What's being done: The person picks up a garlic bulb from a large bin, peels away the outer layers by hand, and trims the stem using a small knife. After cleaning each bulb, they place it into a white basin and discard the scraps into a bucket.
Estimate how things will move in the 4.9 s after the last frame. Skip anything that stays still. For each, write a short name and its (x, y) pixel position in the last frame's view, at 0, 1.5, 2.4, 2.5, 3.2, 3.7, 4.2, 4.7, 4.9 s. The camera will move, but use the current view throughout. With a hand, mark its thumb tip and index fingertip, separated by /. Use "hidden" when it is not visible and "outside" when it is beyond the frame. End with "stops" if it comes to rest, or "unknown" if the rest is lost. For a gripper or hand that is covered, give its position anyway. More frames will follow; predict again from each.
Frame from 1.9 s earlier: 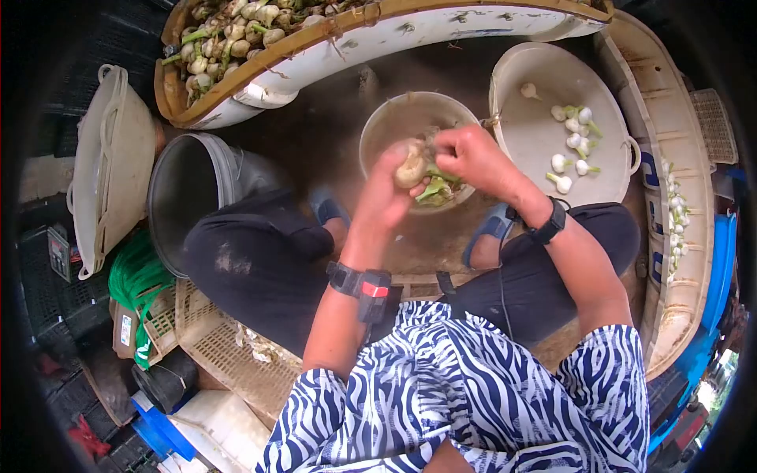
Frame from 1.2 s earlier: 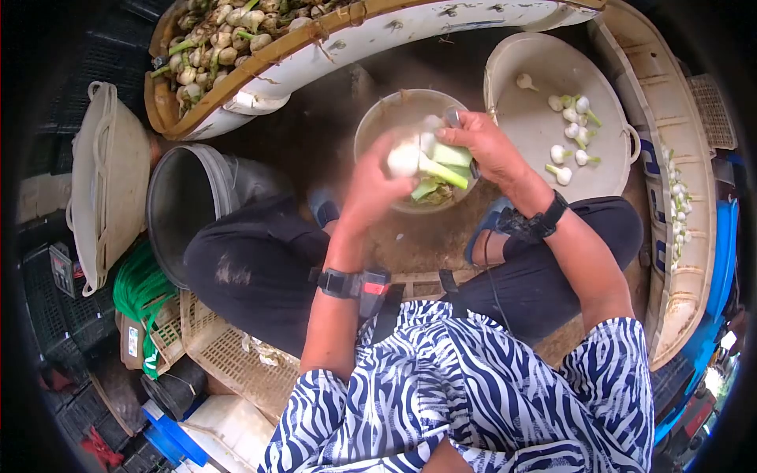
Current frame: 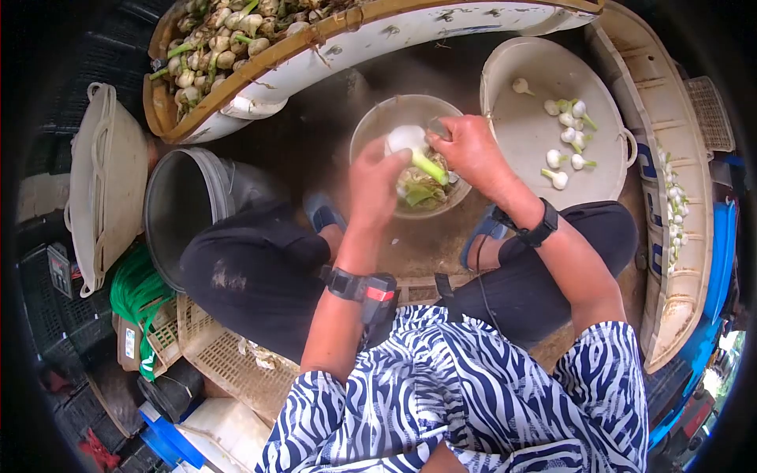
small knife: (440, 130) outside (361, 116) (373, 113) (408, 154) (429, 182) (429, 188) (438, 160) (438, 158)
garlic bulb with green stem: hidden hidden (355, 124) (366, 139) (402, 186) (410, 190) (416, 187) (408, 171) (410, 166)
left hand: (405, 155)/(406, 135) (404, 142)/(397, 119) (345, 119)/(361, 103) (348, 129)/(362, 122) (399, 164)/(416, 157) (418, 187)/(419, 158) (408, 161)/(426, 155) (403, 160)/(414, 145) (418, 175)/(420, 152)
right hand: (428, 141)/(441, 140) outside (364, 127)/(354, 108) (386, 123)/(375, 114) (448, 161)/(450, 158) (441, 188)/(444, 180) (439, 192)/(441, 187) (434, 172)/(439, 172) (436, 167)/(440, 162)

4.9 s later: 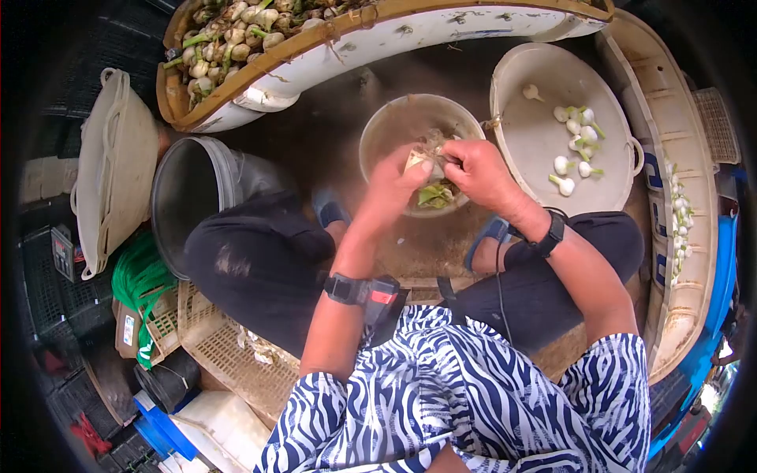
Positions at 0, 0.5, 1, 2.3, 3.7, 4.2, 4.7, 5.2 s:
small knife: (447, 156) (441, 148) (464, 133) (450, 147) (546, 132) (520, 91) (483, 46) (436, 2)
garlic bulb with green stem: (419, 163) (416, 157) (418, 153) (421, 154) (518, 105) (537, 169) stops
left hand: (427, 172)/(430, 150) (426, 163)/(420, 138) (424, 160)/(423, 135) (420, 160)/(422, 142) (423, 150)/(421, 133) (418, 149)/(415, 128) (400, 129)/(401, 118) (358, 102)/(400, 91)
right hand: (445, 165)/(449, 161) (437, 155)/(442, 151) (445, 131)/(442, 132) (447, 151)/(453, 150) (543, 84)/(538, 88) outside (422, 10)/(412, 5) (398, 2)/(400, 3)

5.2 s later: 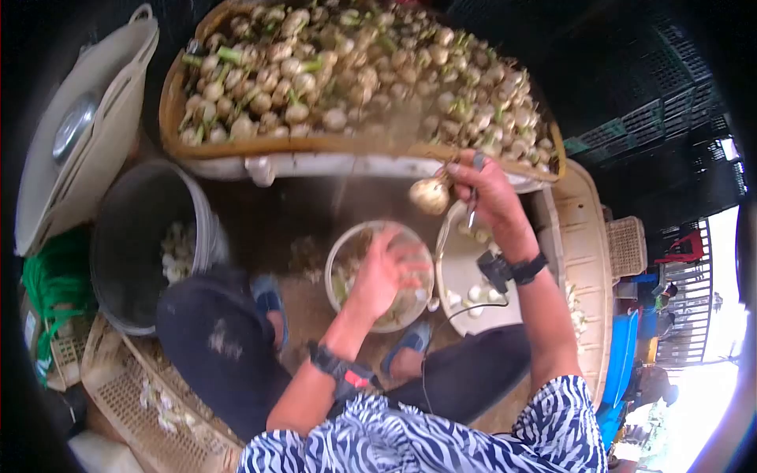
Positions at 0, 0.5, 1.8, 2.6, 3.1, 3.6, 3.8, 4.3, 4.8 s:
small knife: (475, 183) (412, 283) (416, 295) (430, 270) (449, 272) (458, 274) (457, 272) (469, 279) (482, 287)
garlic bulb with green stem: (429, 195) (393, 284) (405, 299) (413, 290) (413, 286) (415, 279) (400, 262) (412, 266) (461, 259)
left hand: (378, 233)/(405, 231) (382, 265)/(387, 263) (403, 285)/(402, 285) (419, 295)/(414, 275) (420, 289)/(417, 266) (409, 288)/(417, 272) (386, 267)/(394, 256) (402, 268)/(405, 259) (409, 280)/(395, 240)
right hand: (451, 169)/(448, 167) (418, 285)/(420, 283) (418, 302)/(421, 299) (426, 277)/(425, 275) (438, 259)/(434, 264) (460, 252)/(455, 255) (451, 260)/(446, 264) (424, 294)/(424, 272) (488, 260)/(478, 255)

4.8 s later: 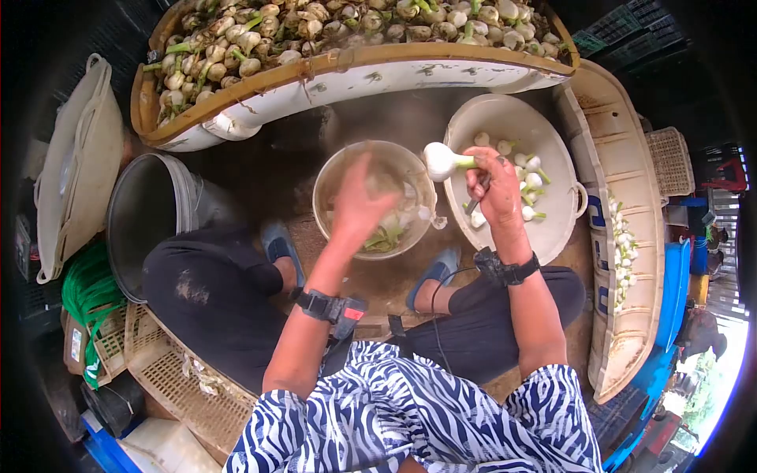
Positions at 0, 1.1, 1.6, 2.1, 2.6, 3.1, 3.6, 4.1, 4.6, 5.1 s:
small knife: (478, 193) hidden hidden hidden (400, 203) (401, 193) (418, 192) (416, 183) (409, 190) (429, 178)
garlic bulb with green stem: (440, 161) hidden hidden (532, 183) stops
garlic bulb with green stem: hidden hidden (343, 171) (370, 200) (376, 208) (374, 209) (392, 191) (368, 188) (381, 192) (379, 188)
left hand: (391, 196)/(366, 155) (366, 176)/(366, 166) (327, 153)/(347, 150) (373, 193)/(374, 190) (375, 198)/(380, 196) (376, 212)/(380, 183) (386, 197)/(389, 183) (358, 186)/(365, 171) (382, 196)/(382, 183) (367, 186)/(374, 176)
right hand: (478, 158)/(466, 154) (412, 1)/outside (359, 171)/(355, 161) (404, 219)/(402, 216) (393, 214)/(405, 210) (390, 205)/(400, 210) (401, 188)/(395, 183) (408, 189)/(416, 182) (400, 192)/(405, 191) (384, 210)/(383, 187)

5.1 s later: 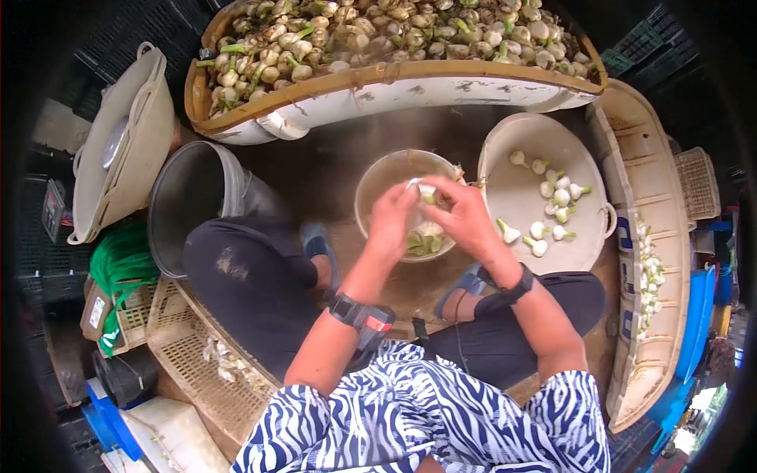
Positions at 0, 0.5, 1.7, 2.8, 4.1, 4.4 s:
small knife: (466, 183) (486, 170) hidden (406, 158) (443, 194) (448, 194)
garlic bulb with green stem: (420, 189) (451, 165) hidden hidden hidden hidden
garlic bulb with green stem: hidden hidden hidden (393, 190) (413, 201) (414, 208)
left hand: (409, 187)/(416, 179) (419, 200)/(420, 195) (401, 184)/(401, 177) (380, 178)/(399, 172) (411, 198)/(415, 185) (422, 213)/(421, 193)
right hand: (424, 208)/(424, 188) (483, 150)/(474, 153) (355, 45)/(347, 36) (399, 171)/(408, 153) (435, 202)/(444, 205) (433, 203)/(439, 205)

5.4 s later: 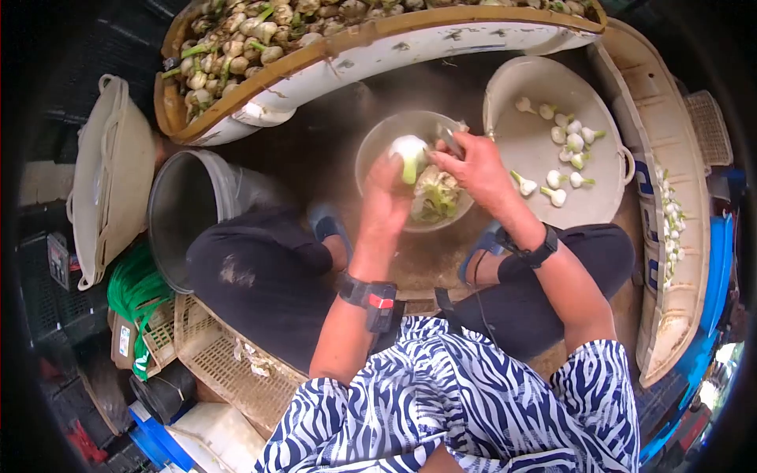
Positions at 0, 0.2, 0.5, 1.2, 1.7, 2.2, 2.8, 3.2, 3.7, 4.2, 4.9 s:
small knife: (452, 143) (446, 145) (451, 146) (555, 118) (516, 123) (488, 62) outside (407, 152) (421, 174) (431, 184) (439, 168)
garlic bulb with green stem: (408, 151) (418, 157) (412, 154) (515, 116) (474, 115) hidden hidden hidden hidden hidden hidden
garlic bulb with green stem: hidden hidden hidden hidden hidden hidden (415, 43) (389, 156) (393, 164) (406, 185) (405, 193)
left hand: (395, 156)/(403, 141) (419, 167)/(422, 149) (398, 161)/(408, 148) (426, 171)/(425, 160) (407, 138)/(406, 129) (406, 156)/(406, 139) (379, 104)/(414, 96) (372, 138)/(390, 136) (395, 159)/(403, 161) (392, 160)/(410, 177) (390, 173)/(405, 173)
right hand: (433, 157)/(445, 148) (442, 156)/(453, 158) (441, 162)/(446, 169) (536, 105)/(530, 101) (510, 102)/(498, 99) outside (427, 12)/(435, 15) (426, 159)/(418, 149) (442, 180)/(446, 177) (432, 190)/(433, 182) (436, 182)/(444, 180)

